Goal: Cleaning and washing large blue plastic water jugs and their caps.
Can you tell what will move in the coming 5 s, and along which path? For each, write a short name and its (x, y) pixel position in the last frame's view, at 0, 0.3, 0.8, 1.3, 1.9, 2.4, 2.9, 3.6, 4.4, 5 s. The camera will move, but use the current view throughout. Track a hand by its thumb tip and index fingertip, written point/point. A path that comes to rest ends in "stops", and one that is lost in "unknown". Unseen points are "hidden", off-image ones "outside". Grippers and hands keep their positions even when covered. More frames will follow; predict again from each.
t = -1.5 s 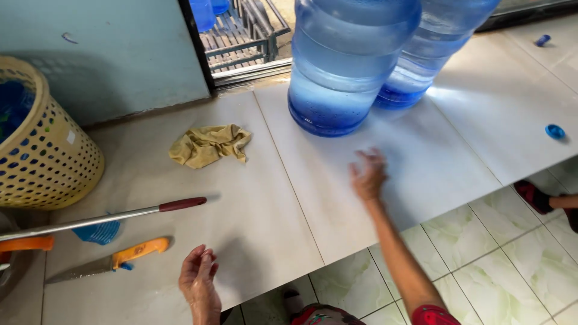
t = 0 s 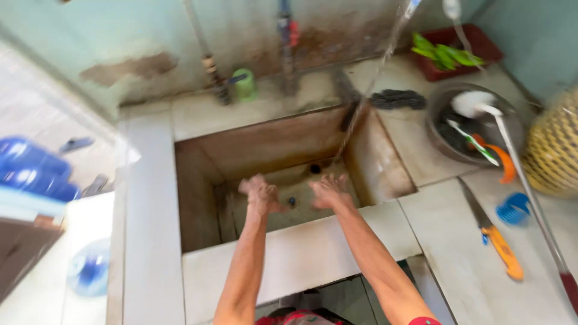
large blue water jug: (90, 268) (90, 268) (90, 268) (90, 268) (90, 268) (90, 270) (61, 303) outside (217, 173) (257, 175)
light blue jug cap with hole: hidden (83, 265) (83, 265) (83, 265) (83, 265) (84, 262) (44, 306) outside (173, 166) (253, 146)
left hand: (277, 181)/(275, 181) (269, 197)/(252, 183) (203, 278)/(172, 266) outside outside outside outside outside (198, 193)/(159, 171) (269, 156)/(251, 143)
right hand: (316, 189)/(307, 181) (279, 192)/(279, 169) (191, 275)/(183, 242) outside (76, 324)/(88, 314) (63, 284)/(51, 263) outside/(4, 314) outside (264, 254)/(282, 219) (312, 169)/(307, 167)

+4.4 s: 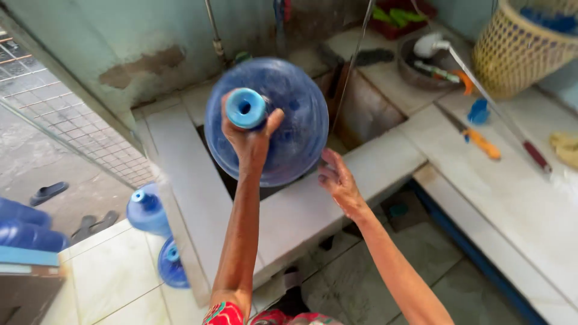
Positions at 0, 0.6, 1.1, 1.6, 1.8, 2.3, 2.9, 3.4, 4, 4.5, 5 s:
large blue water jug: (267, 122) (276, 149) (275, 161) (275, 161) (274, 159) (272, 157) (276, 157) (311, 125) (347, 114) stops
light blue jug cap with hole: (245, 107) (272, 112) (275, 138) (277, 135) (277, 134) (279, 130) (427, 124) (448, 112) stops
long bottle brush with white head and red grip: (483, 93) (483, 93) (483, 93) (483, 93) (483, 93) (483, 93) (483, 93) (471, 105) (497, 90) (491, 104) (490, 83)
left hand: (283, 112)/(251, 97) (291, 115)/(273, 108) (284, 136)/(264, 125) (265, 134)/(265, 129) (265, 133)/(265, 128) (273, 132)/(268, 125) (291, 130)/(273, 126) (343, 95)/(330, 82) (370, 88)/(358, 77) (366, 94)/(351, 87) (363, 99)/(347, 89)
right hand: (325, 178)/(329, 148) (331, 116)/(326, 116) (257, 122)/(265, 126) (257, 119)/(266, 125) (258, 116)/(267, 125) (283, 106)/(282, 119) (428, 106)/(431, 114) (468, 82)/(477, 73) (522, 69)/(522, 58) (505, 65)/(497, 57) (518, 53)/(509, 45)

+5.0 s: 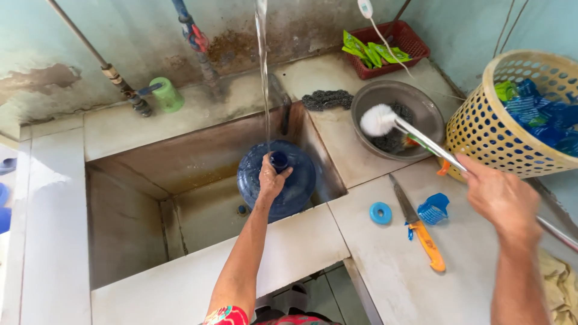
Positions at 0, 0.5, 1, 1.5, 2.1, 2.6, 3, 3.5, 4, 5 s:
large blue water jug: (276, 179) (271, 178) (266, 180) (268, 178) (267, 177) (233, 181) (165, 209) (158, 218) (138, 219) (132, 219)
long bottle brush with white head and red grip: (461, 167) (444, 177) (392, 208) (399, 210) (392, 206) (355, 204) (268, 209) (190, 222) (212, 186) (217, 189)
left hand: (290, 169)/(274, 153) (286, 167)/(271, 149) (280, 166)/(267, 146) (282, 164)/(269, 145) (283, 162)/(269, 143) (233, 163)/(212, 147) (187, 189)/(161, 174) (145, 205)/(133, 182) (137, 173)/(162, 183) (143, 183)/(158, 171)
right hand: (466, 175)/(462, 158) (464, 191)/(464, 173) (418, 208)/(418, 191) (423, 215)/(424, 201) (412, 212)/(413, 200) (389, 213)/(385, 197) (296, 201)/(292, 184) (234, 213)/(225, 193) (171, 193)/(170, 176) (158, 193)/(164, 186)

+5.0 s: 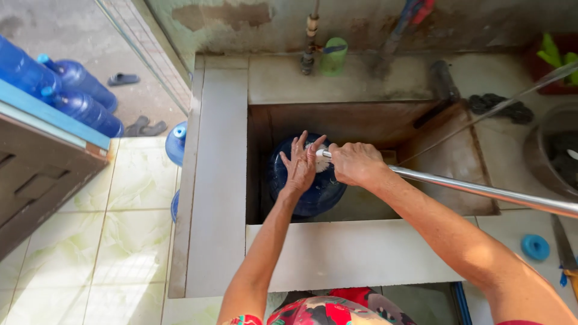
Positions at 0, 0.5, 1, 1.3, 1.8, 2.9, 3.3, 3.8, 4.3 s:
large blue water jug: (307, 176) (317, 177) (317, 177) (319, 180) (330, 175) (341, 181) (340, 182) (330, 183) (314, 189)
long bottle brush with white head and red grip: (443, 182) (457, 185) (464, 185) (434, 169) (326, 159) (308, 158) (310, 157) (314, 158) (318, 160)
grey basin with scourers and small brushes: (555, 158) (555, 158) (555, 158) (555, 158) (555, 158) (566, 150) (540, 164) (444, 185) (397, 143)
left hand: (314, 144)/(321, 134) (347, 87)/(341, 59) (345, 99)/(349, 70) (331, 175)/(333, 148) (336, 173)/(323, 149) (321, 165)/(316, 154) (325, 164)/(318, 153) (332, 164)/(320, 153) (296, 156)/(301, 145)
right hand: (337, 160)/(339, 153) (440, 189)/(439, 174) (396, 180)/(404, 183) (362, 178)/(363, 176) (306, 192)/(298, 178) outside outside (512, 202)/(499, 199) (469, 162)/(455, 165)

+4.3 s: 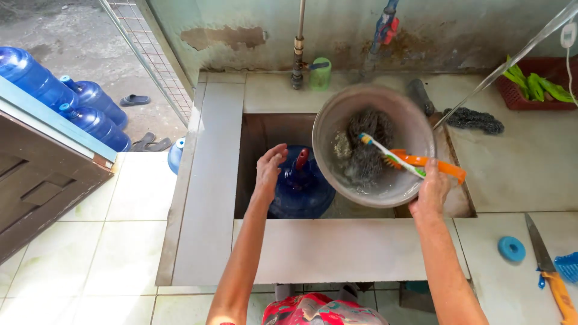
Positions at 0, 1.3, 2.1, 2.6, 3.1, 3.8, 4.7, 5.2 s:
large blue water jug: (299, 182) (299, 182) (299, 182) (299, 182) (308, 183) (302, 182) (312, 175) (348, 173)
long bottle brush with white head and red grip: (302, 161) (297, 168) (297, 169) (294, 171) (301, 167) (295, 163) (370, 172) (435, 212)
grey basin with scourers and small brushes: (373, 146) (345, 127) (335, 120) (359, 159) (510, 185) (529, 158) stops
left hand: (281, 156)/(287, 147) (290, 185)/(298, 158) (287, 189)/(298, 160) (294, 188)/(298, 165) (315, 179)/(308, 158) (313, 178)/(296, 160) (345, 178)/(350, 159) (406, 210)/(427, 188)
right hand: (433, 159)/(423, 163) (393, 132)/(397, 122) (380, 126)/(384, 117) (417, 172)/(409, 176) (569, 218)/(560, 222) (485, 191)/(485, 188) (382, 179)/(386, 174) (441, 227)/(445, 212)

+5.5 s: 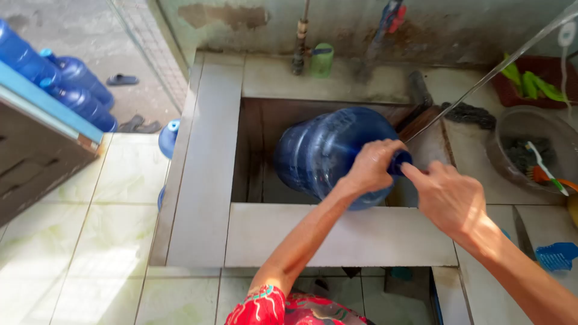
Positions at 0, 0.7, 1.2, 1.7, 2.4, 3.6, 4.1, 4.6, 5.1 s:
large blue water jug: (337, 157) (287, 163) (285, 155) (279, 159) (283, 150) (312, 91) (276, 107) (289, 93) (279, 101)
long bottle brush with white head and red grip: (408, 172) hidden hidden hidden hidden (431, 205) (359, 212) (353, 206) (338, 227)
left hand: (389, 170)/(403, 151) (300, 158)/(300, 141) (293, 158)/(291, 134) (290, 158)/(287, 135) (293, 152)/(289, 128) (388, 148)/(421, 148) (324, 191)/(337, 175) (338, 139)/(334, 142) (327, 168)/(315, 171)
right hand: (421, 180)/(409, 169) (299, 155)/(297, 152) (295, 153)/(293, 146) (293, 144)/(288, 141) (290, 144)/(290, 139) (450, 237)/(454, 204) (353, 218)/(359, 197) (353, 213)/(352, 194) (329, 231)/(329, 213)

